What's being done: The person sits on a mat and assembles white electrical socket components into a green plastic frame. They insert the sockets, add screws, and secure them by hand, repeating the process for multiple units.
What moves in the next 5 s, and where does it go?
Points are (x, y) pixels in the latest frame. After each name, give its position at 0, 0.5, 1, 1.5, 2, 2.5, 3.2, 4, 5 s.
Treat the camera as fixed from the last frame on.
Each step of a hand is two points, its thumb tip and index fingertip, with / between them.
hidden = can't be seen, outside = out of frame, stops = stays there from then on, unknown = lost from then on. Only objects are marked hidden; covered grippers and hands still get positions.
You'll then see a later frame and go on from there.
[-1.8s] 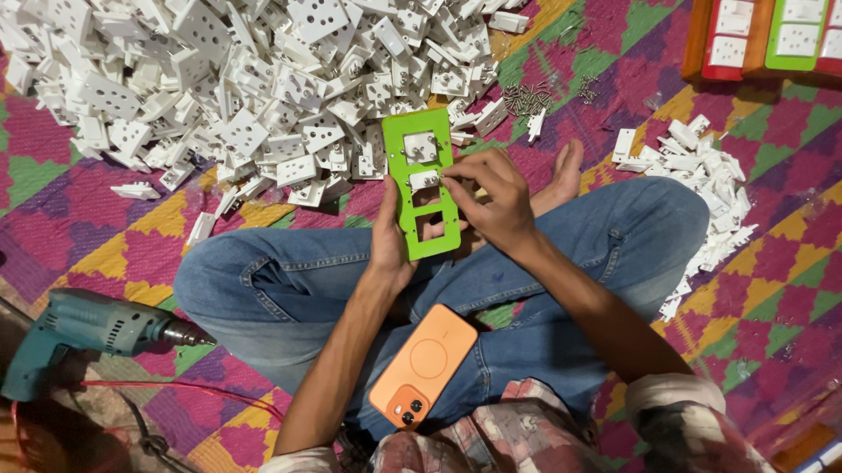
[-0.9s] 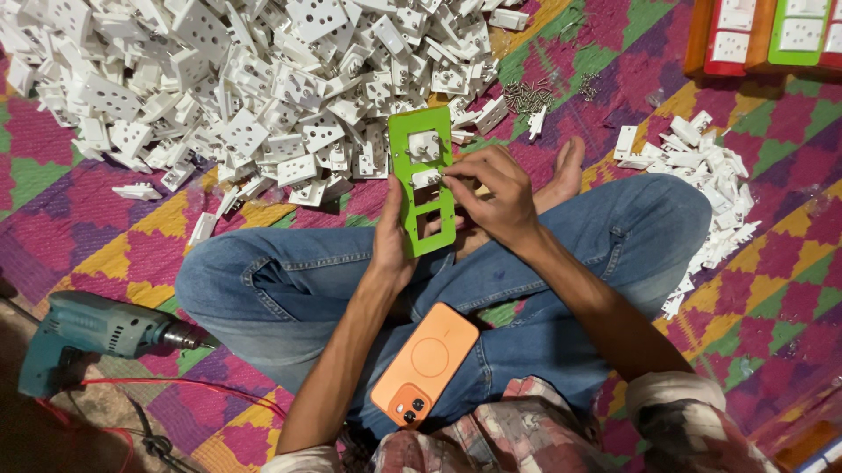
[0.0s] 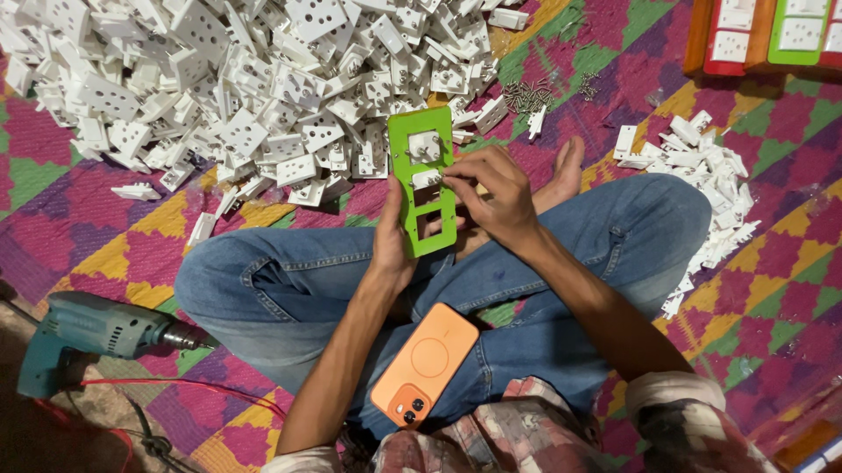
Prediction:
left hand: (387, 181)/(440, 178) (384, 180)/(439, 179) (383, 180)/(439, 179) (388, 181)/(440, 176) (387, 182)/(438, 175) (388, 183)/(439, 175) (388, 183)/(435, 175) (403, 188)/(431, 177) (366, 181)/(432, 170)
right hand: (448, 180)/(451, 170) (448, 181)/(451, 171) (448, 181)/(449, 171) (448, 182)/(453, 173) (448, 184)/(449, 171) (451, 183)/(455, 173) (448, 182)/(451, 172) (447, 189)/(458, 182) (431, 225)/(439, 204)

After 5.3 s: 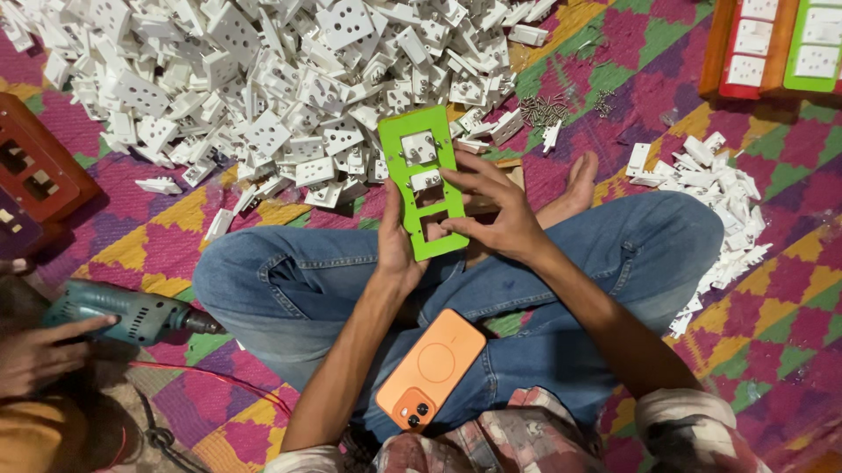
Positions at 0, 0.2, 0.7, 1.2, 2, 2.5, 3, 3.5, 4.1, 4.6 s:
green plastic socket frame: (424, 184) (427, 182) (427, 182) (428, 184) (426, 181) (432, 181) (455, 175) (452, 169) (448, 179) (438, 184)
left hand: (384, 181)/(445, 174) (386, 181)/(447, 172) (387, 182)/(446, 177) (388, 183)/(447, 175) (387, 183)/(441, 174) (399, 187)/(431, 167) (444, 211)/(425, 159) (445, 216)/(412, 153) (438, 204)/(429, 171) (439, 195)/(429, 180)
right hand: (450, 226)/(454, 176) (448, 220)/(458, 198) (449, 219)/(455, 177) (449, 215)/(461, 190) (446, 213)/(464, 179) (450, 209)/(470, 186) (470, 184)/(472, 159) (459, 198)/(468, 150) (488, 185)/(488, 160) (451, 88)/(460, 51)

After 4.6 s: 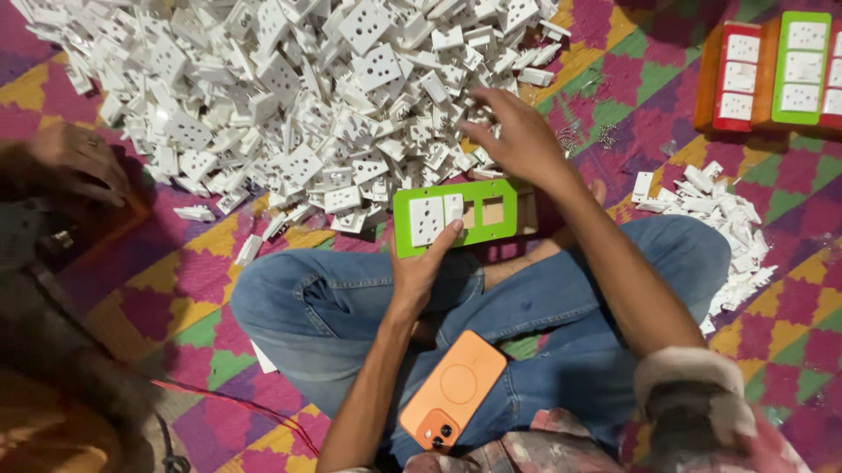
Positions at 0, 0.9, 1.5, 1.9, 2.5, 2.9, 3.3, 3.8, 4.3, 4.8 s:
white switch module: hidden (435, 90) (507, 193) (487, 236) (474, 228) (474, 224) (470, 221) (477, 223) (477, 223) (470, 223)
right hand: (466, 131)/(473, 99) (430, 102)/(450, 84) (520, 200)/(512, 179) (498, 240)/(495, 212) (483, 234)/(487, 203) (482, 233)/(487, 204) (481, 229)/(489, 195) (476, 244)/(486, 201) (475, 242)/(486, 200) (471, 249)/(479, 205)

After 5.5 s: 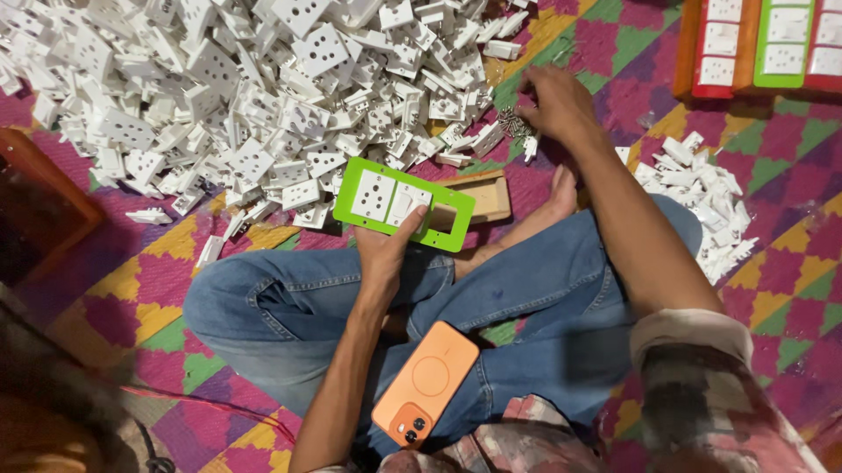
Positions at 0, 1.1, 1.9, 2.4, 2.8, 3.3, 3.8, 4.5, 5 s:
left hand: (423, 209)/(409, 196) (416, 208)/(400, 194) (429, 214)/(415, 196) (432, 216)/(420, 198) stops
right hand: (518, 112)/(524, 91) (525, 106)/(531, 104) (446, 203)/(445, 193) (442, 208)/(443, 197) (441, 211)/(441, 199) (444, 209)/(442, 198) (447, 211)/(458, 186) (447, 210)/(458, 191) (445, 209)/(444, 185)

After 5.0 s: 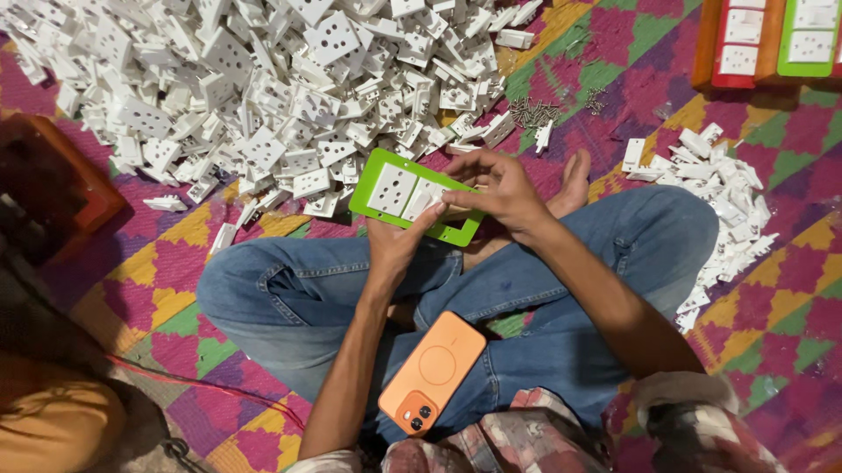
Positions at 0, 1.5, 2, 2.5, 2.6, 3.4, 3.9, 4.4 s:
left hand: (439, 210)/(427, 193) (435, 205)/(423, 188) (434, 205)/(421, 185) (435, 201)/(421, 185) (437, 204)/(423, 186) (446, 214)/(416, 177) (451, 217)/(427, 190) (432, 203)/(420, 187)
right hand: (451, 199)/(450, 175) (445, 191)/(440, 173) (444, 190)/(440, 177) (443, 184)/(446, 168) (444, 185)/(445, 165) (444, 193)/(447, 178) (444, 194)/(446, 181) (442, 196)/(433, 179)

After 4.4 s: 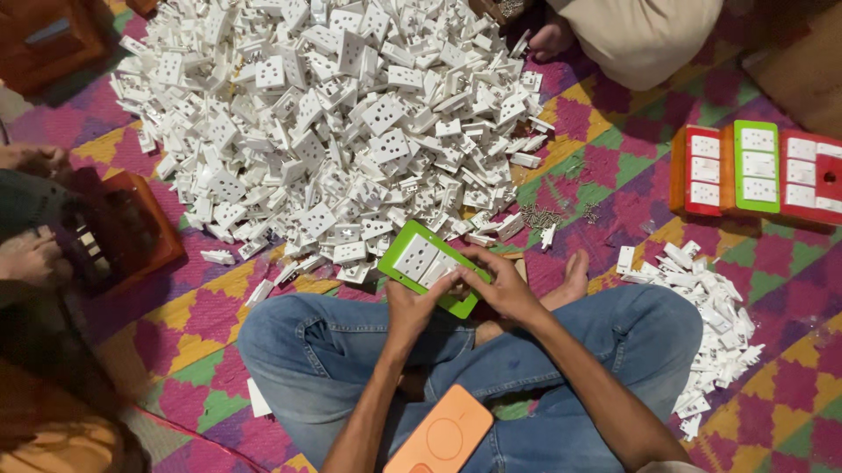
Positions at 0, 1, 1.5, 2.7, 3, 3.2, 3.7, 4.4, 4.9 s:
green plastic socket frame: (434, 269) (432, 264) (467, 247) (471, 276) (424, 256) (423, 262) (432, 261) (435, 264) (437, 268)
white switch module: (446, 276) (445, 273) (471, 250) (460, 281) (441, 271) (428, 264) (436, 259) (438, 262) (438, 265)
left hand: (455, 273)/(446, 261) (452, 272)/(442, 258) (456, 276)/(410, 243) (479, 309)/(451, 263) (429, 277)/(415, 260) (407, 267)/(422, 246) (404, 245)/(451, 236) (406, 250)/(455, 241) (408, 255)/(454, 251)
right hand: (462, 271)/(456, 258) (465, 266)/(460, 259) (496, 246)/(488, 242) (565, 208)/(563, 216) (607, 217)/(610, 211) (603, 227)/(607, 215) (601, 220)/(603, 213) (608, 218)/(607, 215) (544, 224)/(547, 218)

